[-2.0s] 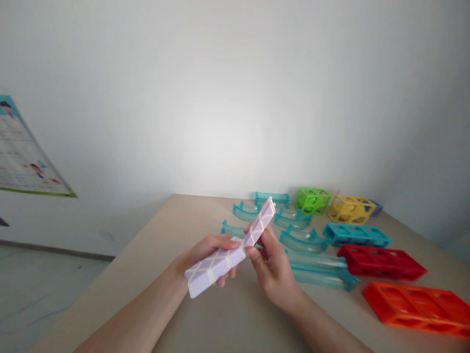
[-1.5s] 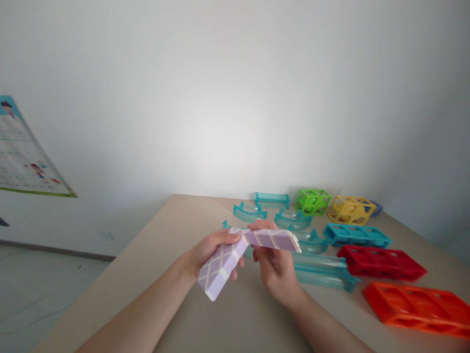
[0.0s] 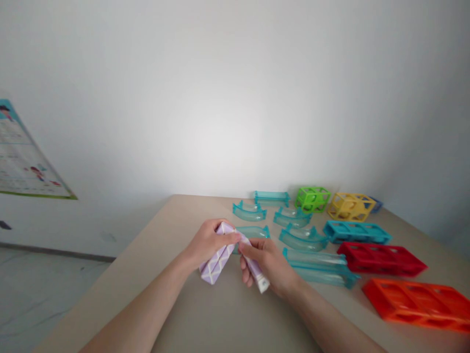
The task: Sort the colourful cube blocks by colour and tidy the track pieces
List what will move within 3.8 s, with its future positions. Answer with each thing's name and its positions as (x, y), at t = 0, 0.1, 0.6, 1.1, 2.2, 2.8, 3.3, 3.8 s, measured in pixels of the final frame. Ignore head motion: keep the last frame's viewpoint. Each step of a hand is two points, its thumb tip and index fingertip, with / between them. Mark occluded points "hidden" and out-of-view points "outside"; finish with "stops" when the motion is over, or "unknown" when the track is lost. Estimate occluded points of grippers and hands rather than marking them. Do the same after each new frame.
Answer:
purple and white snake puzzle: (224, 253) (226, 253) (230, 255) (234, 242) (229, 244) (229, 247) (230, 290) (294, 324)
left hand: (241, 237)/(235, 238) (240, 232)/(234, 234) (241, 229)/(236, 231) (229, 214)/(237, 221) (232, 220)/(229, 214) (221, 221)/(227, 220) (228, 280)/(236, 276) (217, 271)/(228, 283)
right hand: (237, 244)/(242, 261) (239, 238)/(239, 254) (237, 245)/(234, 251) (229, 251)/(227, 254) (240, 243)/(227, 248) (242, 243)/(236, 240) (242, 265)/(231, 269) (262, 319)/(253, 314)

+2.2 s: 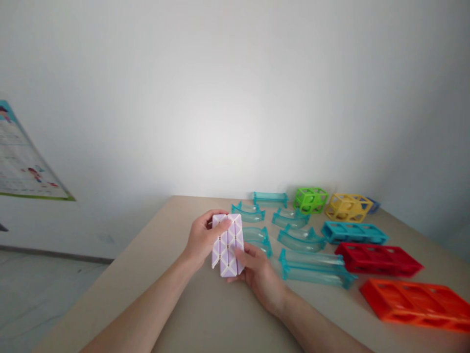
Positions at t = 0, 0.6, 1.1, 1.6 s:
purple and white snake puzzle: (228, 245) (228, 248) (228, 291) (292, 325)
left hand: (230, 221)/(227, 215) (219, 222)/(225, 221) (226, 281)/(234, 277) (216, 272)/(227, 284)
right hand: (238, 244)/(225, 249) (240, 243)/(234, 241) (240, 266)/(230, 270) (260, 320)/(251, 314)

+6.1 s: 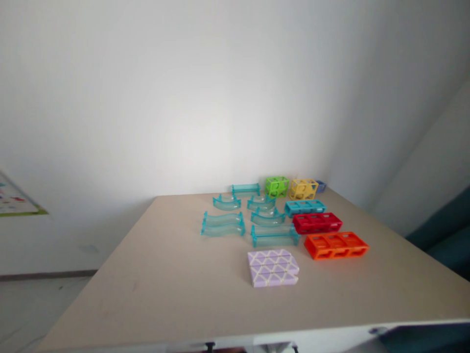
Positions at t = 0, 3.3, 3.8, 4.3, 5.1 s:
slab of orange cube blocks: (336, 245) (336, 245) (336, 245) (336, 245) (321, 228)
slab of red cube blocks: (317, 223) (317, 223) (317, 223) (317, 223) (298, 217)

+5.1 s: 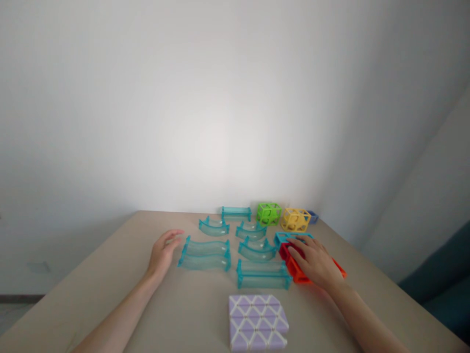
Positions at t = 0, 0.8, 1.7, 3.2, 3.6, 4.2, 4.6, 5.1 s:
purple and white snake puzzle: (257, 321) (257, 321) (257, 321) (257, 321) (264, 320) (260, 304) (256, 279) (254, 258)
slab of orange cube blocks: (316, 272) (314, 272) (306, 273) (306, 273) (306, 273) (339, 304) (341, 304) (342, 300)
slab of red cube blocks: (290, 254) (288, 254) (292, 256) (292, 256) (292, 256) (314, 277) (316, 278) (318, 275)
slab of light blue cube blocks: (291, 239) (291, 239) (291, 239) (291, 239) (291, 239) (300, 258) stops
stack of yellow cube blocks: (296, 221) (296, 221) (282, 221) (299, 233) (306, 238) stops
stack of green cube blocks: (269, 213) (269, 213) (269, 213) (292, 224) (298, 229) stops
long straight teal track: (264, 277) (264, 277) (264, 277) (264, 277) (264, 277) (264, 277) (260, 259) (256, 242)
long wavy teal track: (206, 255) (210, 258) (209, 257) (209, 258) (208, 257) (208, 257) (206, 254) (213, 236)
curved teal track: (258, 251) (258, 251) (258, 251) (258, 251) (258, 251) (258, 251) (256, 245) (253, 229)
curved teal track: (251, 231) (251, 231) (251, 231) (251, 231) (251, 231) (251, 231) (251, 231) (248, 220)
left hand: (179, 237)/(183, 234) (202, 254)/(204, 242) (196, 246)/(198, 238) (199, 250)/(201, 235) (254, 350)/(284, 318) (256, 330)/(269, 290) (253, 298)/(262, 268) (252, 273)/(256, 250)
right hand: (291, 248)/(288, 241) (292, 249)/(289, 242) (281, 222)/(286, 215) (293, 235)/(298, 221) (300, 240)/(304, 226) stops

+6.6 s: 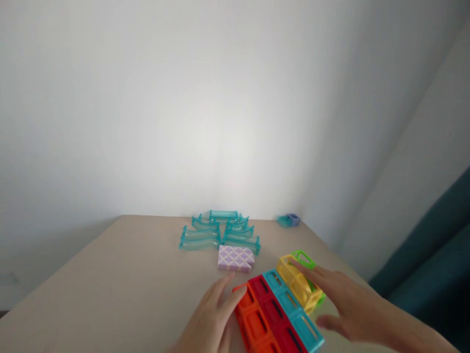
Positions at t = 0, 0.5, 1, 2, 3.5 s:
slab of orange cube blocks: (254, 322) (183, 318) (112, 314) (120, 322) (117, 317)
slab of red cube blocks: (275, 315) (209, 311) (134, 313) (149, 314) (142, 309)
slab of light blue cube blocks: (293, 310) (232, 313) (157, 310) (165, 305) (154, 276)
stack of yellow cube blocks: (298, 282) (256, 307) (184, 297) (195, 295) (184, 280)
stack of green cube blocks: (310, 272) (279, 298) (215, 295) (230, 297) (222, 291)
single yellow cube block: hidden (255, 282) (192, 269) (201, 269) (181, 254)
single orange cube block: (243, 297) (191, 289) (134, 280) (141, 288) hidden
right hand: (316, 312)/(294, 264) (264, 331)/(250, 295) (204, 316)/(199, 302) (236, 306)/(230, 251) (205, 313)/(208, 265)

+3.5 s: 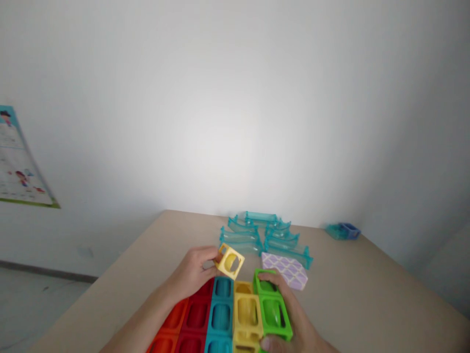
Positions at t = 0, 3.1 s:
stack of green cube blocks: (273, 310) (265, 288)
single yellow cube block: (230, 262) (174, 209)
left hand: (226, 266)/(221, 270) (183, 221)/(183, 218)

